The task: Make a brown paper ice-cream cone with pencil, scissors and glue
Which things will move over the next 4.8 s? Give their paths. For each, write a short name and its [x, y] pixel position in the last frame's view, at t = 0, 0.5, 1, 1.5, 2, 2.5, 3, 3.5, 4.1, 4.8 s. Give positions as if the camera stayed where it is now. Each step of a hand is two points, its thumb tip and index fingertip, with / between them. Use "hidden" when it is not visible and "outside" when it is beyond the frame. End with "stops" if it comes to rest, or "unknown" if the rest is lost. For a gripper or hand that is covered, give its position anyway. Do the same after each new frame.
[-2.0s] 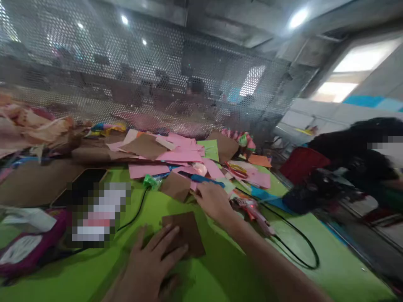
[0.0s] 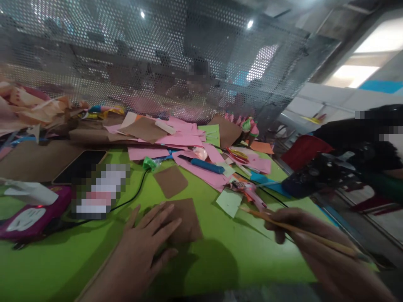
yellow pencil: [256, 219] [214, 192] [216, 194] [216, 193] [216, 194] [219, 198] [217, 208] [217, 209] [216, 198] [216, 199]

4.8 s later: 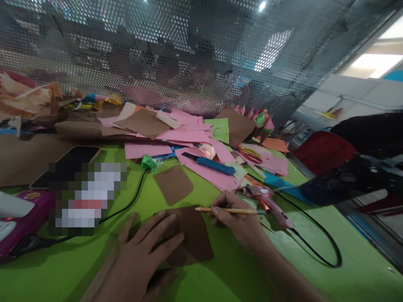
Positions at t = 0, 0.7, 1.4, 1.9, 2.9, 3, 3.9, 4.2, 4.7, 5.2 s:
yellow pencil: [229, 211] [235, 227] [228, 210] [226, 211] [233, 232] [232, 220] [226, 217] [228, 229] [231, 230] [222, 211]
right hand: [212, 208]/[215, 212] [219, 232]/[220, 234] [211, 207]/[214, 208] [210, 207]/[212, 211] [217, 235]/[220, 235] [215, 221]/[218, 222] [207, 214]/[212, 219] [212, 232]/[216, 235] [214, 234]/[217, 235] [203, 206]/[206, 209]

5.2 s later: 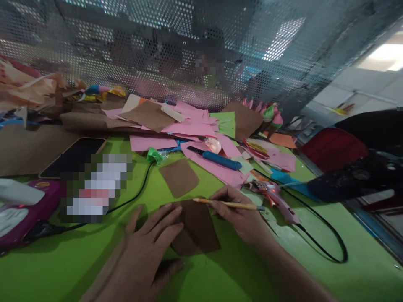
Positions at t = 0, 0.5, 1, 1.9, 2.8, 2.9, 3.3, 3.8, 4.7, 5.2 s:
yellow pencil: [229, 205] [231, 212] [237, 232] [226, 205] [233, 232] [233, 231] [227, 202] [223, 203] [228, 228] [220, 206]
left hand: [178, 254]/[185, 227] [178, 254]/[184, 228] [174, 242]/[185, 229] [166, 241]/[185, 227] [170, 239]/[184, 228] [170, 240]/[184, 229] [167, 239]/[182, 228] [165, 239]/[183, 227] [164, 240]/[183, 229] [168, 237]/[184, 230]
right hand: [210, 200]/[212, 203] [213, 209]/[216, 214] [220, 237]/[224, 241] [207, 203]/[210, 206] [215, 239]/[221, 242] [214, 235]/[219, 238] [207, 199]/[210, 202] [205, 198]/[208, 203] [210, 234]/[213, 236] [202, 203]/[204, 204]

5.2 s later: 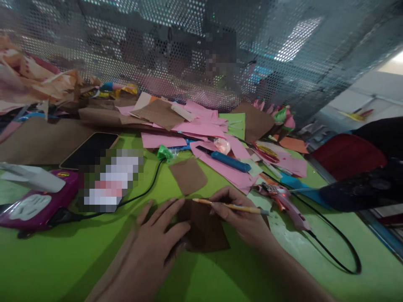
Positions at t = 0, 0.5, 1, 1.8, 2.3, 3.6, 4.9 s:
yellow pencil: [231, 206] [229, 208] [235, 229] [226, 205] [229, 215] [220, 203] [219, 206]
left hand: [177, 234]/[193, 227] [175, 235]/[187, 225] [172, 234]/[184, 228] [175, 234]/[184, 226] [173, 227]/[182, 227] [169, 228]/[181, 224] [168, 225]/[179, 226]
right hand: [212, 203]/[214, 204] [210, 203]/[212, 206] [214, 232]/[218, 235] [208, 201]/[210, 204] [207, 213]/[211, 218] [203, 197]/[206, 202] [201, 203]/[204, 206]

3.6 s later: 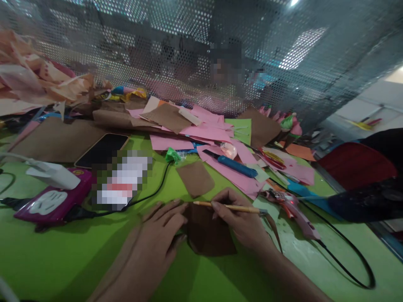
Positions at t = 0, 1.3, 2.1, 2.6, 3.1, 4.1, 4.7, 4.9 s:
yellow pencil: [230, 207] [229, 210] [231, 221] [235, 236] [242, 216] [235, 220] [258, 217] [259, 217]
left hand: [177, 230]/[190, 227] [176, 228]/[187, 229] [173, 229]/[188, 228] [173, 229]/[186, 229] [201, 261]/[207, 240] [202, 262]/[203, 240] [191, 261]/[202, 240] [194, 265]/[202, 239]
right hand: [212, 201]/[215, 206] [211, 206]/[213, 210] [210, 219]/[214, 224] [215, 236]/[219, 239] [225, 208]/[221, 208] [216, 213]/[215, 218] [238, 207]/[238, 213] [239, 206]/[239, 213]

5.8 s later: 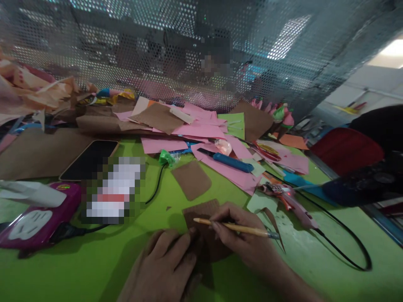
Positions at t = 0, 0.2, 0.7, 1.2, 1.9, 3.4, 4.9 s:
yellow pencil: [236, 227] [249, 222] [260, 216] [240, 232] [252, 225] [238, 248] [240, 250]
left hand: [198, 265]/[201, 245] [197, 265]/[200, 243] [191, 271]/[199, 250] [199, 269]/[195, 262] [199, 269]/[200, 252] [199, 276]/[198, 263] [201, 283]/[202, 262]
right hand: [215, 221]/[214, 227] [226, 213]/[227, 222] [237, 206]/[239, 214] [219, 227]/[220, 233] [230, 218]/[230, 225] [215, 243]/[214, 248] [216, 241]/[215, 246]

